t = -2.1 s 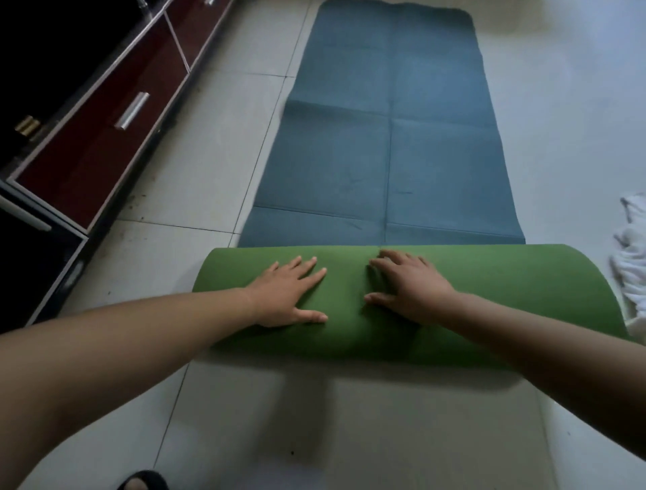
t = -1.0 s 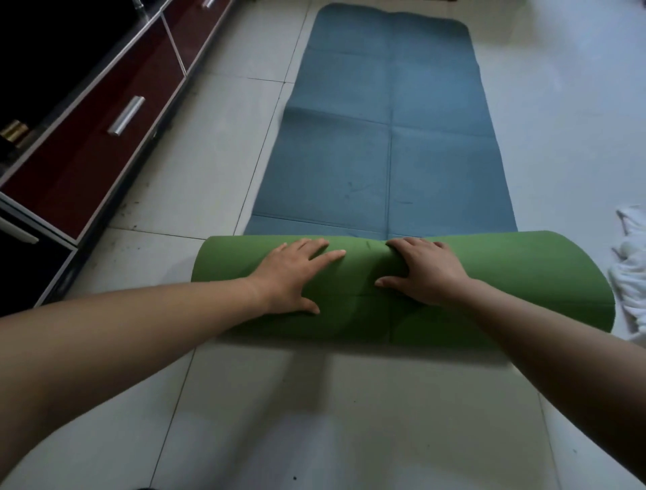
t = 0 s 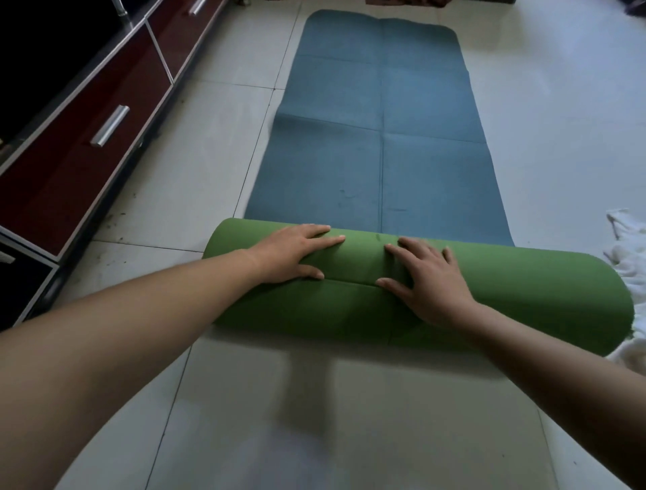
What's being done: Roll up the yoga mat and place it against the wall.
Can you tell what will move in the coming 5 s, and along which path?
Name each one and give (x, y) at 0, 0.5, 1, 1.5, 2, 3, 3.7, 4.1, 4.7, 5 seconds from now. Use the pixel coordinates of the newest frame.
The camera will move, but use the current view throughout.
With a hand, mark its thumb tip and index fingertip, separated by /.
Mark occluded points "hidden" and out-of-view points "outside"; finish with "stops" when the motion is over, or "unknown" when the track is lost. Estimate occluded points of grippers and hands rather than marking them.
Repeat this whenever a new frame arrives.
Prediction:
green and blue yoga mat: (384, 248) (385, 234) (387, 223) (388, 219) (380, 207) (377, 215) (343, 245) (345, 234) (348, 231) (353, 238)
left hand: (324, 274)/(342, 233) (333, 293)/(345, 239) (331, 277)/(340, 228) (318, 271)/(330, 226) (253, 240)/(243, 201) (221, 250)/(213, 227) (196, 270)/(157, 219) (269, 279)/(268, 230) (277, 276)/(281, 219) (273, 268)/(284, 208)
right hand: (379, 277)/(388, 240) (379, 262)/(386, 230) (377, 287)/(387, 227) (352, 294)/(370, 224) (324, 265)/(338, 207) (330, 291)/(346, 236) (291, 284)/(307, 236) (319, 277)/(331, 236) (349, 293)/(351, 223) (353, 265)/(351, 225)

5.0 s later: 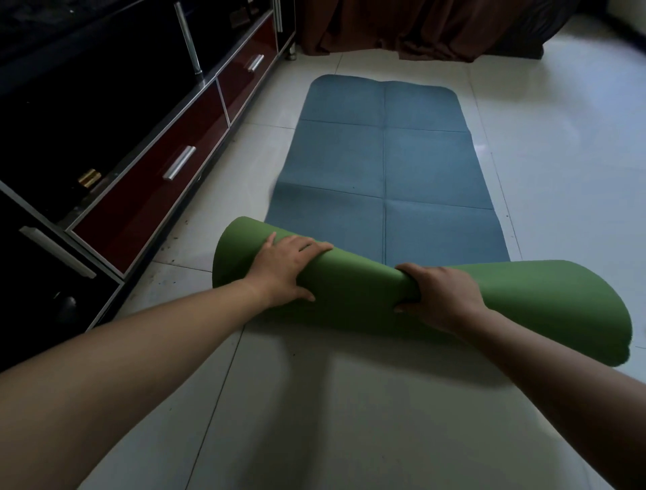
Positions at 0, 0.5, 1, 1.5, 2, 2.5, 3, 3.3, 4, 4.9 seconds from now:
green and blue yoga mat: (394, 275) (436, 309) (537, 394) (505, 343) (502, 325) (504, 312) (497, 311) (488, 326) (477, 333) (477, 297)
left hand: (316, 298)/(330, 243) (369, 318)/(380, 283) (458, 398)/(475, 345) (422, 353)/(426, 298) (441, 388)/(451, 340) (428, 344)/(440, 301) (423, 367)/(444, 309) (407, 369)/(434, 325) (393, 328)/(412, 283) (399, 360)/(418, 286)
right hand: (393, 300)/(392, 262) (462, 339)/(460, 311) (588, 462)/(587, 413) (526, 382)/(514, 318) (481, 344)/(498, 297) (487, 401)/(492, 322) (486, 371)/(485, 321) (484, 399)/(484, 353) (462, 349)/(467, 293) (448, 357)/(467, 291)

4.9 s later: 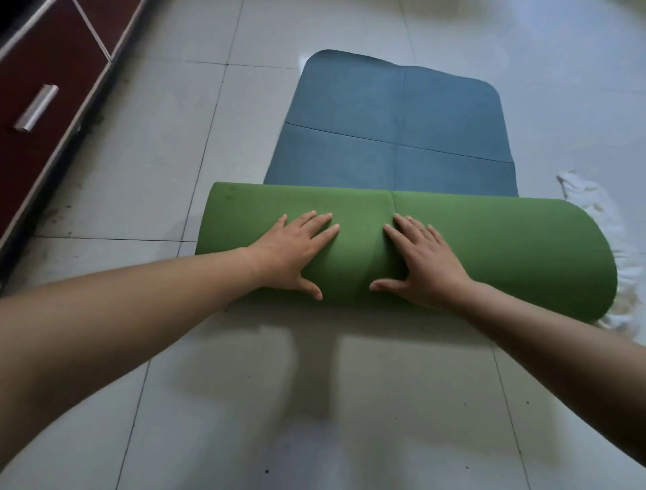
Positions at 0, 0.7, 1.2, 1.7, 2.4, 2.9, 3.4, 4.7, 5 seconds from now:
green and blue yoga mat: (394, 222) (393, 220) (391, 241) (388, 282) (394, 246) (395, 233) (395, 226) (388, 241) (389, 247)
left hand: (323, 296)/(338, 220) (326, 282)/(339, 222) (321, 293)/(335, 244) (319, 303)/(331, 258) (320, 240)/(322, 211) (329, 273)/(328, 223) (309, 240)/(306, 201) (235, 213)/(203, 177) (241, 225)/(212, 187)
right hand: (369, 285)/(385, 218) (378, 295)/(380, 228) (380, 299)/(381, 251) (382, 314)/(378, 264) (360, 270)/(367, 229) (361, 260)/(370, 218) (369, 280)/(378, 212) (341, 231)/(365, 190) (340, 254)/(364, 205)

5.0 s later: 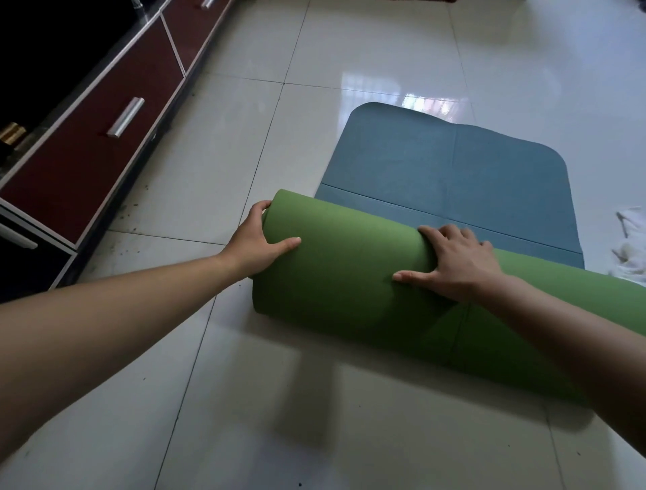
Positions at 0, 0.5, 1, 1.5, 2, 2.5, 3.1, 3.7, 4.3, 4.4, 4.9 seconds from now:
green and blue yoga mat: (444, 273) (442, 279) (450, 271) (449, 269) (447, 277) (444, 277) (450, 252) (456, 252) (454, 255) (454, 253) (456, 263)
left hand: (298, 238)/(273, 199) (306, 241)/(276, 212) (326, 225)/(294, 196) (308, 237)/(290, 215) (296, 258)/(278, 246) (283, 241)/(259, 226) (360, 282)/(363, 221) (304, 257)/(295, 218) (295, 253)/(260, 205) (295, 254)/(259, 205) (296, 262)/(263, 217)
right hand: (395, 275)/(418, 228) (392, 270)/(416, 232) (396, 257)/(437, 223) (412, 243)/(439, 214) (404, 256)/(421, 234) (381, 315)/(394, 251) (403, 257)/(425, 218) (408, 286)/(427, 223) (410, 290)/(431, 225) (409, 290)/(431, 226) (418, 306)/(438, 229)

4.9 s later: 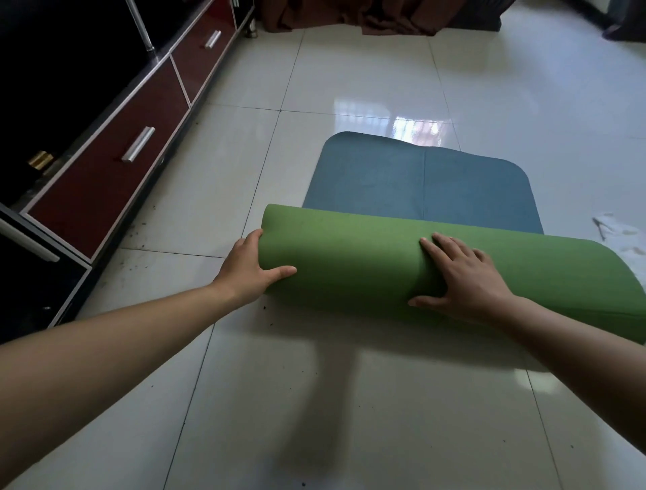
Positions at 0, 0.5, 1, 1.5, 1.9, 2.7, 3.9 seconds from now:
green and blue yoga mat: (439, 263) (406, 278) (399, 275) (399, 281) (402, 305) (408, 283) (403, 249)
left hand: (295, 268)/(264, 229) (258, 289)/(232, 261) (316, 299)/(309, 237) (323, 315)/(327, 253) (323, 323)/(331, 269) (334, 296)/(342, 258) (330, 273)/(340, 231)
right hand: (408, 304)/(423, 234) (384, 331)/(389, 257) (364, 308)/(374, 257) (368, 314)/(379, 271) (375, 329)/(386, 290) (373, 261)/(389, 227) (374, 284)/(381, 229)

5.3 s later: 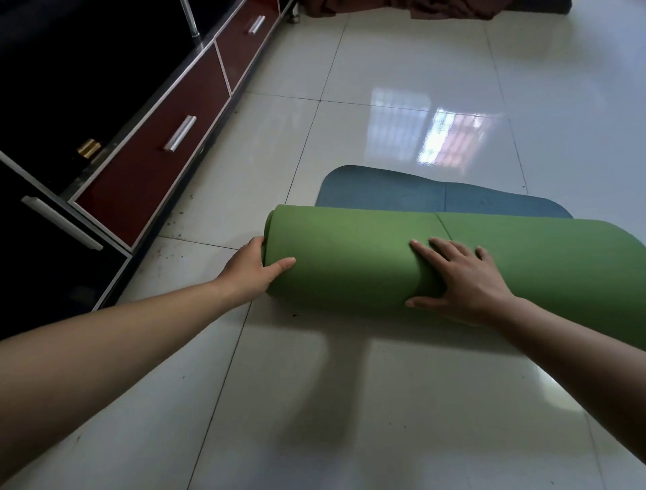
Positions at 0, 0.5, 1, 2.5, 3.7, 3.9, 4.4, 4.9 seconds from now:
green and blue yoga mat: (449, 263) (427, 281) (430, 264) (407, 286) (417, 210) (432, 170) outside outside
left hand: (292, 256)/(274, 238) (269, 258)/(253, 252) (268, 258)/(230, 226) (239, 280)/(224, 263) (272, 192)/(233, 173) (310, 119)/(263, 101) outside outside
right hand: (406, 302)/(414, 236) (388, 291)/(394, 238) (376, 276)/(387, 218) (355, 291)/(358, 236) (369, 225)/(377, 173) (386, 202)/(401, 129) (574, 72)/(587, 16) outside

